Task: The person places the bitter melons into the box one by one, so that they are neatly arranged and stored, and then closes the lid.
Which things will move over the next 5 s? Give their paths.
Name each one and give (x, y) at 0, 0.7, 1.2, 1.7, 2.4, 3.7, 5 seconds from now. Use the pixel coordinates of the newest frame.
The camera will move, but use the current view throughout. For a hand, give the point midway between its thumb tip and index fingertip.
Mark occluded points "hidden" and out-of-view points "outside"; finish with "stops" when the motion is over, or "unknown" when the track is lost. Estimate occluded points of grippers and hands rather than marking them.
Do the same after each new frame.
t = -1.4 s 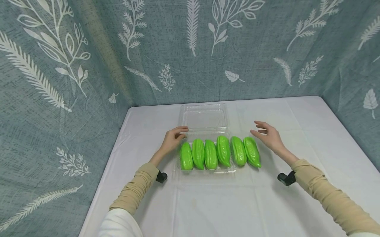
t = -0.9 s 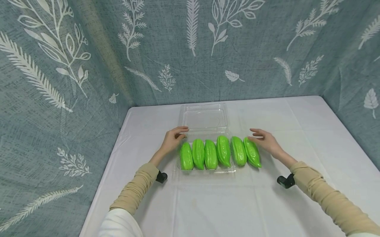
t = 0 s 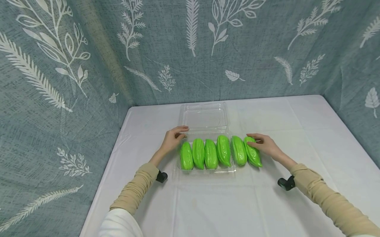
green bitter melon with pointed tip: (253, 151) (253, 151) (254, 149) (258, 138) (250, 138) (227, 142) (204, 145)
right hand: (238, 137) (238, 137) (241, 135) (246, 124) (239, 124) (218, 128) (196, 131)

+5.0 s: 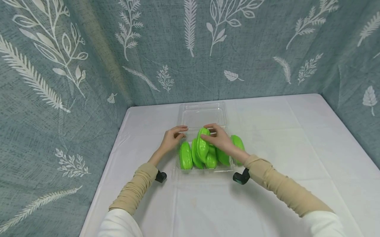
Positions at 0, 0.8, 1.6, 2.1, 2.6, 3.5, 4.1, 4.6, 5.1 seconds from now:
green bitter melon with pointed tip: (202, 145) (195, 150) (189, 152) stops
right hand: (195, 131) (185, 135) (181, 138) (181, 138) (183, 137) (195, 131) (213, 125) (228, 123) (229, 134)

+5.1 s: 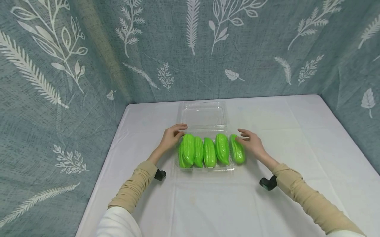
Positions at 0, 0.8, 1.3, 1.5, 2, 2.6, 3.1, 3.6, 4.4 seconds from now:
green bitter melon: (238, 149) (239, 149) (239, 149) (239, 149) (245, 137) (245, 133) (236, 132) (226, 133) (217, 137)
right hand: (229, 133) (226, 138) (226, 138) (227, 138) (234, 127) (235, 123) (227, 121) (217, 122) (208, 126)

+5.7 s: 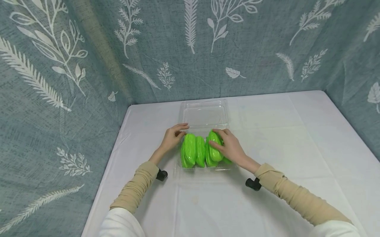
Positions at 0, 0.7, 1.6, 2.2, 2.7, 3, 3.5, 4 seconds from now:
green bitter melon with pointed tip: (190, 149) (190, 149) (190, 149) (190, 149) (190, 149) (198, 137) (207, 128) (207, 128)
green bitter melon: (215, 147) (216, 146) (216, 146) (216, 146) (216, 146) (222, 135) (230, 126) (230, 126)
clear plastic clamshell box: (206, 139) (206, 139) (207, 139) (207, 145) (208, 148) (215, 137) (221, 130) (221, 129)
left hand: (180, 129) (178, 125) (172, 122) (170, 129) (177, 129) (183, 121) (188, 114) (184, 143)
right hand: (203, 135) (210, 127) (225, 119) (226, 119) (222, 129) (231, 119) (238, 146) (238, 144)

